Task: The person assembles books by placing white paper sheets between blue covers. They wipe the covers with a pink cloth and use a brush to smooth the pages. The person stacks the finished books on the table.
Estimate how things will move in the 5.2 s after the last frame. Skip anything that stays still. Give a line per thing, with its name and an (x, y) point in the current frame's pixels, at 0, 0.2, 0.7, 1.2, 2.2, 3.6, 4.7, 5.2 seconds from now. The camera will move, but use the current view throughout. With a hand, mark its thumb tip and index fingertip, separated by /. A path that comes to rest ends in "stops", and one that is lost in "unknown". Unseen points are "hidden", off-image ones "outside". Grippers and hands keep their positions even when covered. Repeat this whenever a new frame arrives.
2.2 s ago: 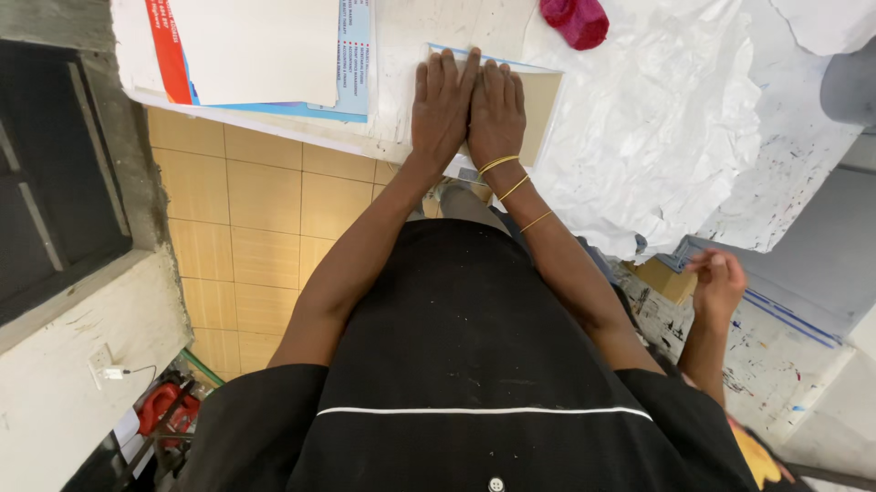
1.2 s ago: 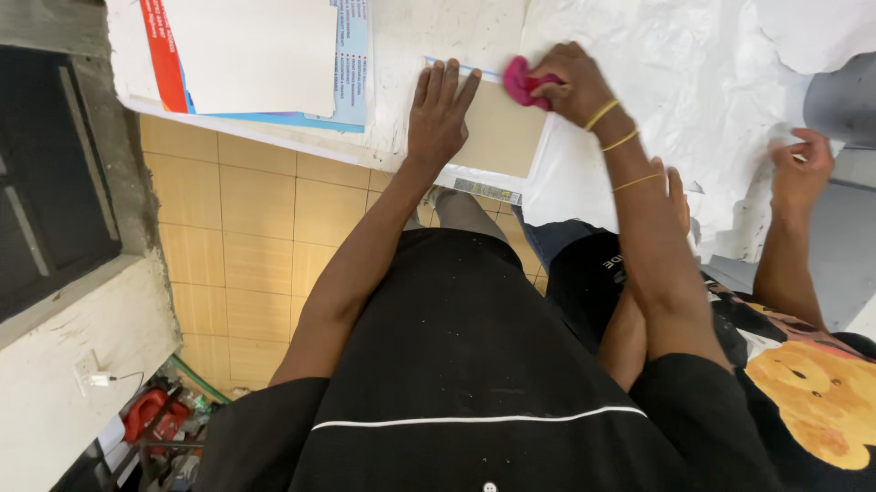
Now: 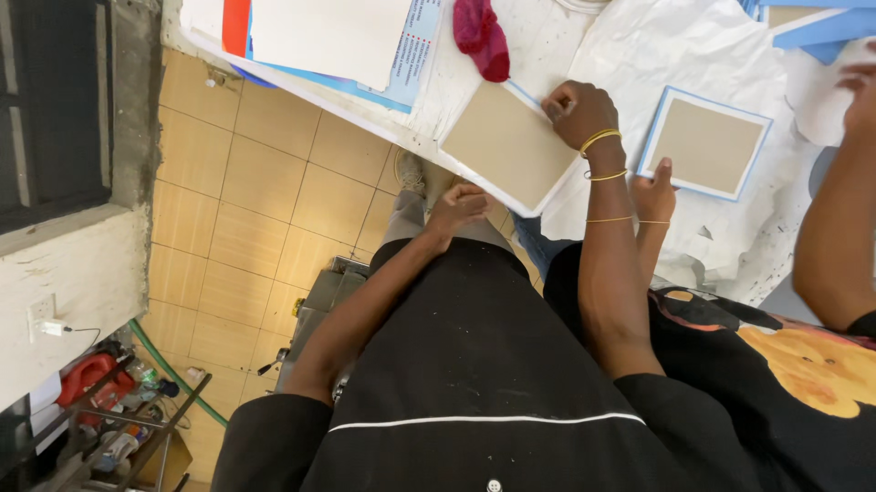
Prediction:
blue-edged cardboard cover: (511, 144) (495, 161) (515, 187) (505, 166) (512, 141) (514, 143) (519, 145) (490, 175)
pink cloth: (480, 37) (480, 37) (480, 37) (480, 37) (480, 37) (602, 97) (463, 32) (474, 20)
left hand: (485, 201)/(483, 193) (473, 193)/(463, 187) (469, 186)/(478, 176) (469, 131)/(458, 106) (485, 111)/(490, 89) (478, 118)/(505, 94) (488, 139)/(500, 117) (466, 180)/(460, 157)
right hand: (548, 102)/(555, 115) (536, 133)/(549, 158) (536, 171)/(530, 140) (561, 141)/(565, 129) (498, 113)/(502, 98) (602, 131)/(587, 130) (444, 54)/(465, 58) (512, 114)/(512, 125)

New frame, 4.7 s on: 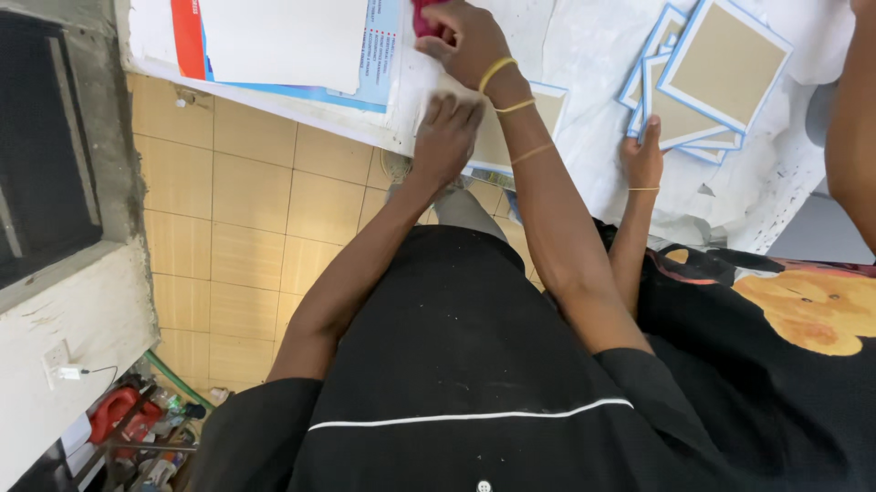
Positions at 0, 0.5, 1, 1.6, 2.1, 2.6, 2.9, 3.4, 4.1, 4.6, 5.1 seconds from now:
blue-edged cardboard cover: (504, 127) (477, 163) (488, 150) (475, 145) (492, 155) (495, 145) (494, 144) (471, 125) stops
pink cloth: (428, 16) (438, 2) (438, 2) (438, 2) (438, 2) (438, 2) (438, 2) (438, 2) (438, 2) (521, 29) (523, 42)
left hand: (470, 124)/(480, 100) (453, 173)/(444, 148) (442, 107)/(445, 118) (436, 84)/(440, 94) (464, 90)/(458, 114) (454, 97)/(473, 86) (455, 91)/(425, 114) (418, 59)/(433, 63) (451, 91)/(470, 54) (448, 89)/(469, 63) (448, 89)/(468, 62)
right hand: (412, 41)/(435, 43) (491, 96)/(493, 107) (539, 93)/(540, 95) (546, 102)/(533, 100) (556, 91)/(561, 117) (569, 89)/(565, 104) (567, 91)/(567, 115) (535, 73)/(523, 72) (493, 96)/(493, 85) (502, 75)/(511, 91) (522, 98)/(512, 96)

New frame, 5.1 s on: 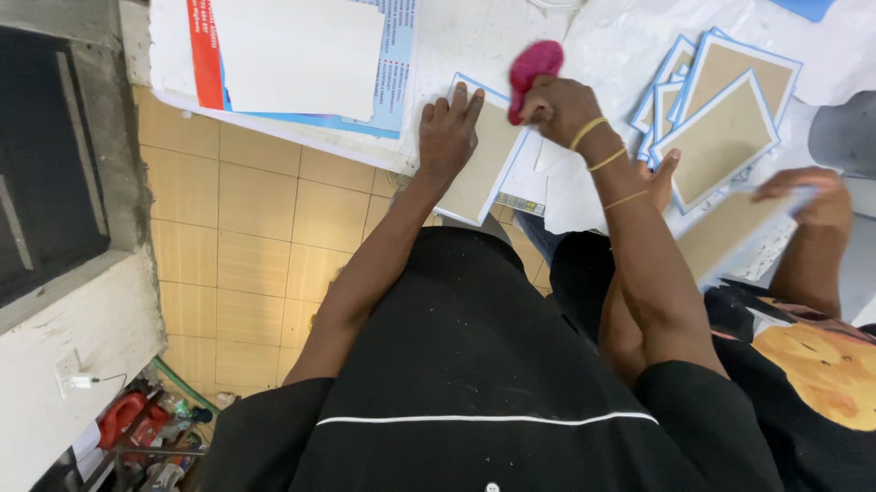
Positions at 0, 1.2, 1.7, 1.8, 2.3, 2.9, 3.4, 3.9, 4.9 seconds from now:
blue-edged cardboard cover: (482, 149) (483, 208) (505, 205) (502, 206) (502, 206) (515, 216) (495, 201) (474, 159) (474, 158)
pink cloth: (532, 72) (464, 45) (464, 45) (464, 45) (464, 45) (464, 45) (464, 45) (464, 45) (532, 71)
left hand: (458, 115)/(477, 90) (445, 196)/(441, 192) (456, 168)/(455, 157) (454, 164)/(453, 152) (465, 157)/(461, 145) (467, 158)/(479, 151) (451, 126)/(451, 140) (434, 94)/(453, 80) (455, 120)/(477, 93)
right hand: (530, 123)/(520, 122) (576, 142)/(564, 132) (599, 131)/(594, 122) (707, 119)/(705, 79) (625, 132)/(633, 139) (578, 143)/(576, 156) (551, 135)/(544, 141) (466, 123)/(509, 95) (510, 109)/(505, 104)

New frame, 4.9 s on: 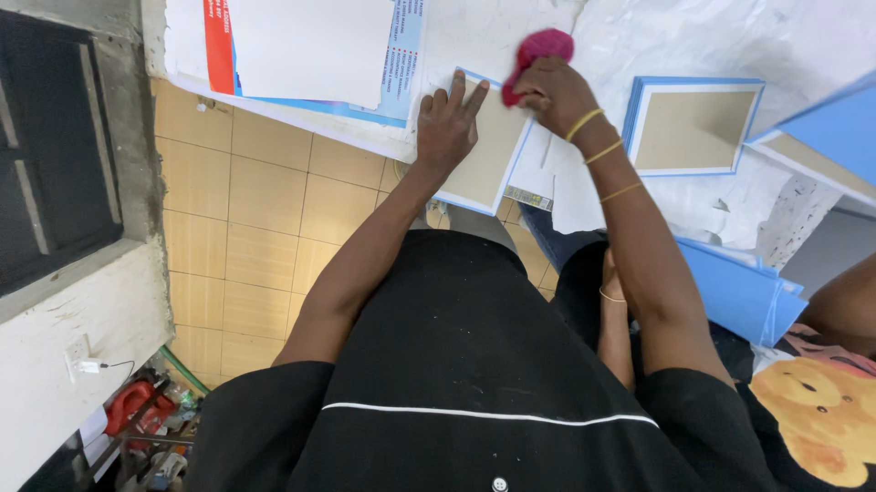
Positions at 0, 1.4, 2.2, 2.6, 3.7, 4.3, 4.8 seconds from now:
blue-edged cardboard cover: (479, 144) (482, 151) (662, 149) (598, 117) hidden hidden hidden
pink cloth: (539, 57) outside stops
stack of white paper sheets: (311, 49) (311, 49) (311, 49) (311, 49) (326, 25) (341, 38) (345, 16)
left hand: (462, 108)/(484, 81) (434, 181)/(423, 173) (360, 244)/(365, 232) (260, 146)/(249, 127) (226, 24)/outside (249, 10)/(250, 0) outside
right hand: (517, 96)/(512, 91) (507, 206)/(497, 209) (604, 180)/(589, 169) (403, 159)/(404, 144) (349, 43)/(374, 77) (352, 45)/(363, 33) (368, 50)/(385, 30)

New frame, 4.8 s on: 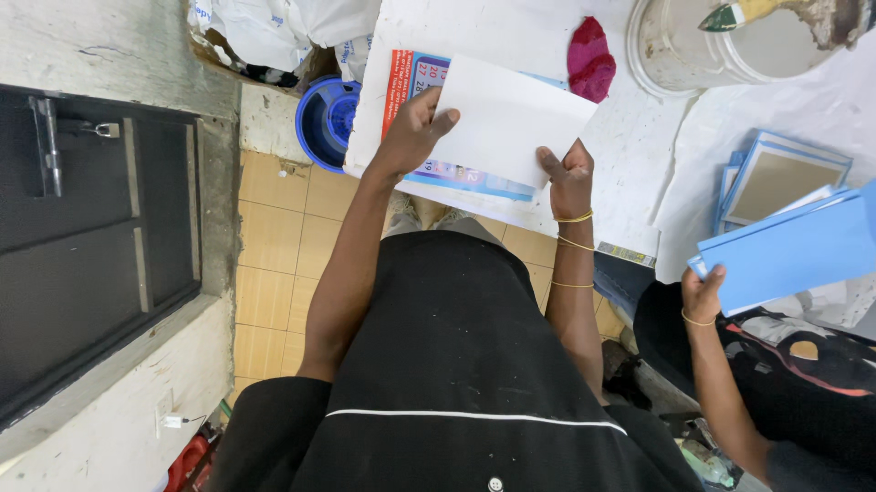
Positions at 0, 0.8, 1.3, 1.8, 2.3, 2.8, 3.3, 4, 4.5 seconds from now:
stack of white paper sheets: (511, 120) (509, 126) (525, 153) (527, 148) (525, 152) (539, 148) (521, 128) (508, 120) (499, 108)
left hand: (460, 110)/(468, 94) (439, 116)/(451, 125) (487, 175)/(500, 147) (482, 161)/(495, 140) (490, 160)/(497, 138) (503, 159)/(476, 145) (475, 118)/(464, 98) (476, 110)/(469, 105) (463, 110)/(454, 79)
right hand: (541, 149)/(548, 131) (553, 141)/(552, 119) (547, 143)/(541, 114) (564, 148)/(559, 119) (557, 146)/(549, 117) (553, 141)/(546, 111) (568, 138)/(573, 125) (538, 134)/(537, 125) (556, 145)/(541, 145)

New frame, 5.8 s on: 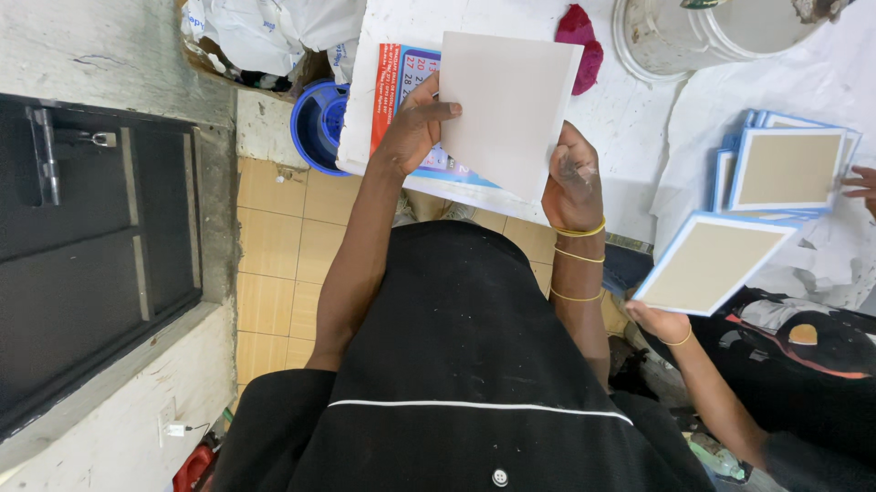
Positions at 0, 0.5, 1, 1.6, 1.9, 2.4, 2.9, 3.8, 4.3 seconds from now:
stack of white paper sheets: (505, 112) (504, 121) (501, 123) (503, 122) (499, 111) (535, 147) (529, 160) (535, 168) (550, 173)
left hand: (460, 108)/(469, 70) (459, 116)/(471, 76) (460, 119)/(473, 79) (462, 117)/(475, 78) (455, 109)/(445, 71) (497, 156)/(512, 124) (504, 155)/(507, 116) (526, 196)/(532, 178) (521, 181)/(536, 165)
right hand: (557, 148)/(533, 112) (552, 166)/(527, 120) (544, 170)/(517, 128) (543, 169)/(520, 124) (557, 133)/(554, 107) (578, 138)/(576, 107) (565, 145)/(562, 117) stops

